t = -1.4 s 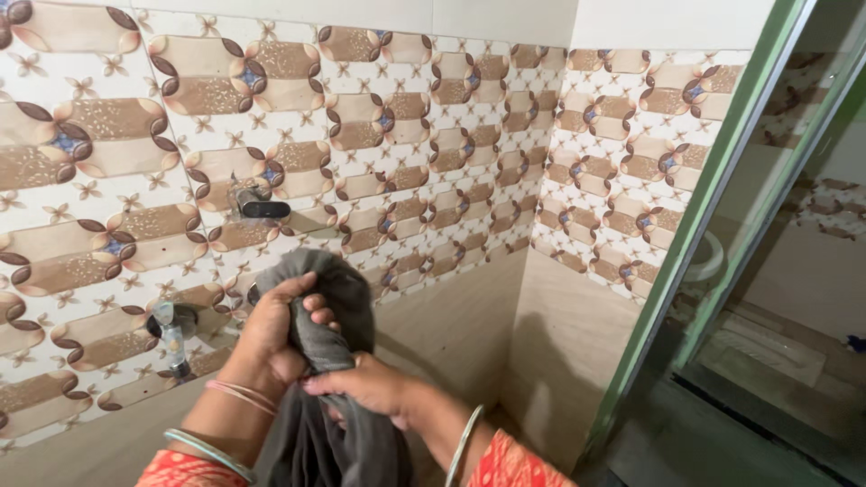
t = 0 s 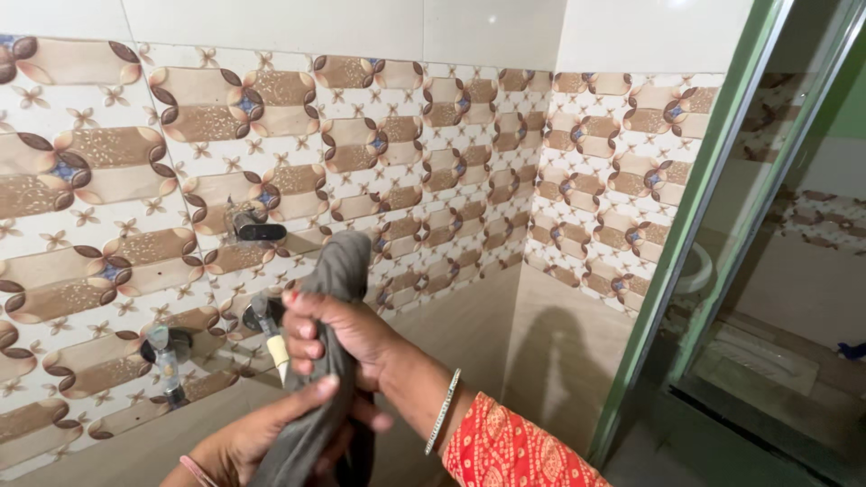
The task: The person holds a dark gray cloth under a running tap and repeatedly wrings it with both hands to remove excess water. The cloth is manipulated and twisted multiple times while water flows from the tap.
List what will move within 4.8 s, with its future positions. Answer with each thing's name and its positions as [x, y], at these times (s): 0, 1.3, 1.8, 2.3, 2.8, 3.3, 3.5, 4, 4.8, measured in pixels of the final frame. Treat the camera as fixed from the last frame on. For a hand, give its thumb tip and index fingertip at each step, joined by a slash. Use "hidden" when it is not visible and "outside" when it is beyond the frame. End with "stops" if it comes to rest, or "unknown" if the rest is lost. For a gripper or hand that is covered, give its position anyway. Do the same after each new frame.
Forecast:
dark gray cloth: [329, 358] [359, 348] [379, 347] [389, 353] [344, 342] [272, 345] [278, 351] [292, 325] [166, 375]
left hand: [334, 389]/[355, 436] [336, 350]/[367, 382] [348, 389]/[316, 349] [341, 387]/[321, 349] [338, 347]/[345, 343] [280, 291]/[293, 296] [295, 289]/[309, 296] [274, 237]/[287, 252] [171, 279]/[204, 297]
right hand: [287, 296]/[300, 314] [380, 280]/[368, 276] [308, 308]/[326, 314] [337, 310]/[342, 335] [360, 296]/[330, 337] [335, 411]/[364, 333] [324, 403]/[388, 316] [287, 359]/[288, 346] [231, 430]/[282, 336]

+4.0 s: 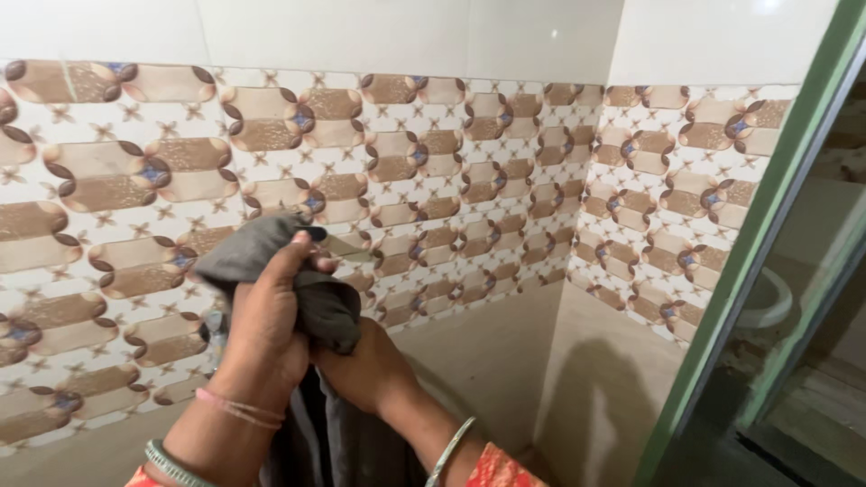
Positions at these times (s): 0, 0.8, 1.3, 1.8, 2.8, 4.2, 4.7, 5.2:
dark gray cloth: [314, 318] [207, 354] [270, 374] [295, 373] [322, 370] [245, 378] [304, 369] [315, 373]
left hand: [299, 237]/[311, 251] [217, 271]/[243, 288] [272, 296]/[276, 311] [271, 328]/[266, 360] [322, 403]/[330, 395] [281, 310]/[294, 323] [317, 297]/[307, 322] [294, 307]/[322, 321]
right hand: [309, 348]/[313, 338] [254, 406]/[298, 324] [259, 408]/[270, 419] [230, 449]/[269, 462] [252, 312]/[270, 331] [291, 390]/[323, 349] [285, 403]/[296, 421] [278, 424]/[296, 439]

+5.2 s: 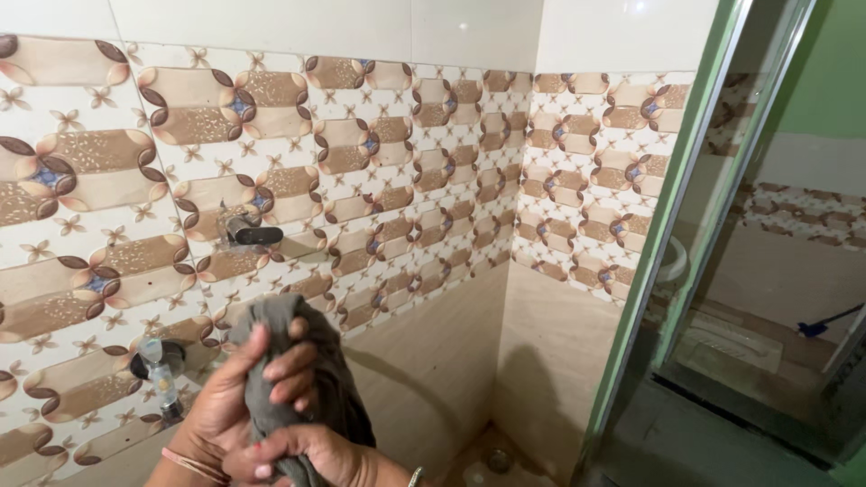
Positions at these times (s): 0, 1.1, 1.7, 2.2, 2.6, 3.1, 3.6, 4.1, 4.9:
dark gray cloth: [295, 392] [344, 342] [359, 318] [344, 220] [303, 369] [201, 370] [289, 389] [288, 397] [212, 392]
left hand: [264, 322]/[298, 333] [332, 426]/[321, 431] [309, 363]/[285, 342] [289, 238]/[262, 221] [283, 293]/[300, 305] [246, 291]/[260, 308] [280, 292]/[282, 314] [251, 295]/[272, 324] [233, 310]/[257, 325]
right hand: [256, 457]/[279, 470] [259, 334]/[270, 352] [272, 263]/[281, 311] [262, 87]/[263, 112] [260, 216]/[260, 250] [250, 423]/[317, 332] [278, 428]/[275, 436] [284, 436]/[278, 425] [249, 443]/[257, 440]

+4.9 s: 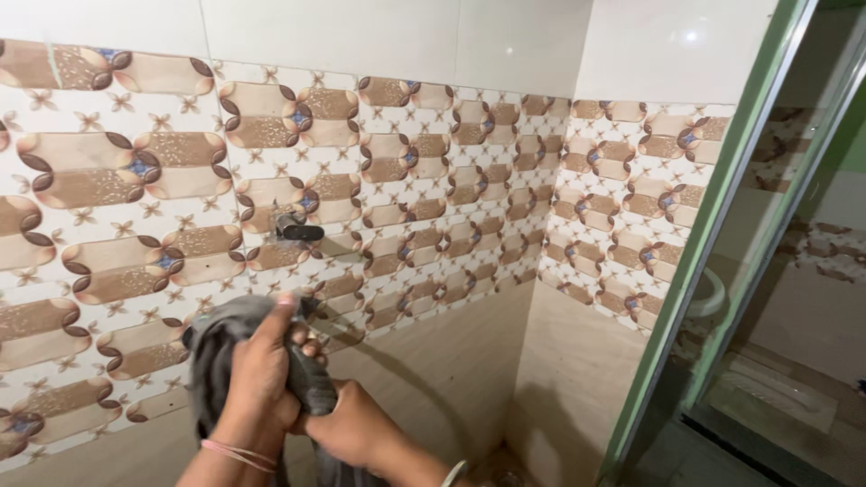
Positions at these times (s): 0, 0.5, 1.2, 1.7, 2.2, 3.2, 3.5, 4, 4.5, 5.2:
dark gray cloth: [264, 365] [327, 380] [330, 376] [380, 351] [385, 336] [307, 345] [285, 357] [120, 333] [65, 381] [133, 441]
left hand: [289, 295]/[307, 311] [299, 276]/[337, 310] [305, 377]/[373, 413] [336, 414]/[315, 412] [318, 386]/[308, 367] [288, 290]/[302, 300] [255, 229]/[264, 220] [64, 120]/[33, 99] [14, 190]/outside [70, 292]/[104, 310]
right hand: [290, 415]/[297, 415] [305, 391]/[319, 407] [306, 292]/[308, 304] [326, 314]/[324, 332] [350, 303]/[345, 321] [293, 280]/[288, 322] [279, 293]/[287, 256] [98, 396]/[147, 258] [50, 438]/[119, 325] [135, 401]/[159, 362]

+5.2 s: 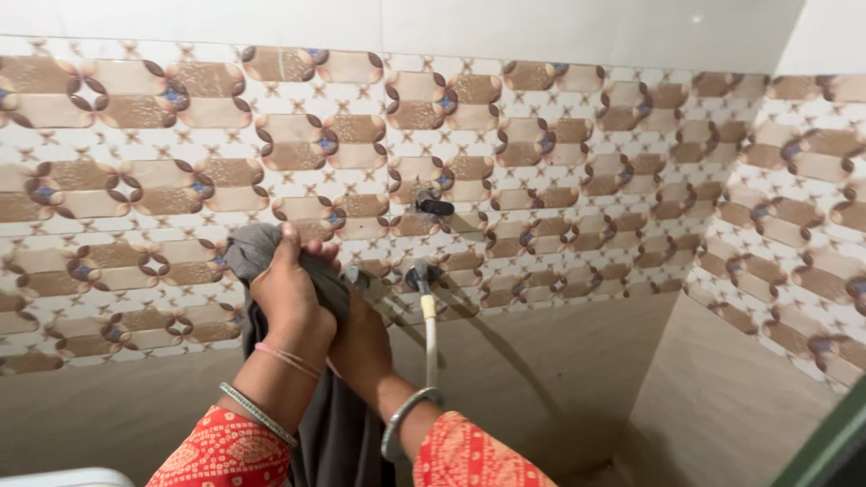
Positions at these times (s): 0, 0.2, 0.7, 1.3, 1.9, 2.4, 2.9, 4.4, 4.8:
dark gray cloth: [311, 345] [317, 359] [224, 388] [275, 451] [268, 430] [236, 453] [266, 416] [270, 376] [238, 394]
left hand: [288, 228]/[306, 245] [301, 248]/[301, 267] [249, 293]/[272, 314] [284, 354]/[295, 370] [212, 412]/[250, 369] [285, 468]/[341, 450] [308, 452]/[298, 456] [317, 399]/[317, 400] [282, 354]/[287, 353]
right hand: [315, 317]/[331, 293] [304, 355]/[292, 331] [301, 399]/[321, 337] [314, 428]/[312, 410] outside/[271, 476] [209, 405]/[190, 401] [223, 373]/[233, 382] [232, 326]/[273, 335] [206, 352]/[256, 305]

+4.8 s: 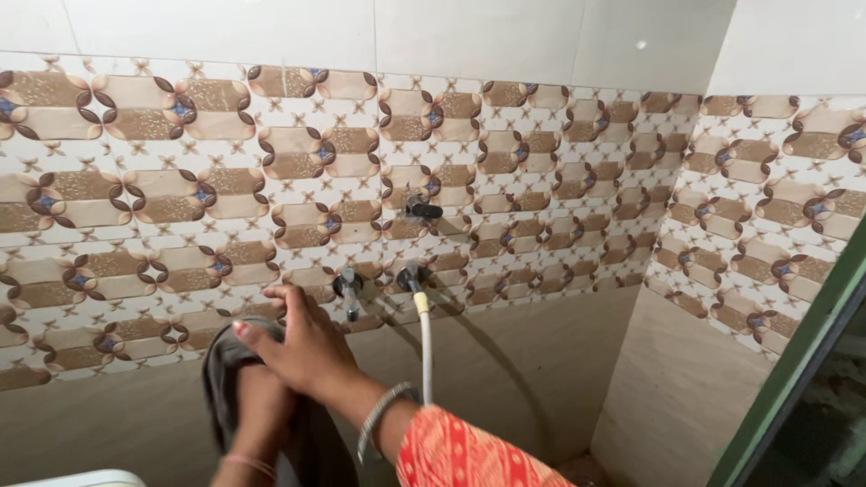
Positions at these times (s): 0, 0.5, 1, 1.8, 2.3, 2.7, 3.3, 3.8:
dark gray cloth: [257, 379] [221, 396] [257, 379] [208, 392] [263, 381] [262, 389] [273, 370] [257, 342]
left hand: [298, 340]/[299, 342] [253, 330]/[273, 337] [266, 317]/[264, 342] [209, 325]/[236, 338] [260, 315]/[260, 333] [269, 318]/[277, 336] [216, 367]/[290, 367] [294, 399]/[286, 403]
right hand: [241, 332]/[277, 293] [279, 388]/[312, 353] [253, 425]/[245, 414] [263, 412]/[289, 354] [256, 437]/[259, 430] [253, 447]/[257, 451] [256, 298]/[251, 320] [231, 313]/[240, 327]

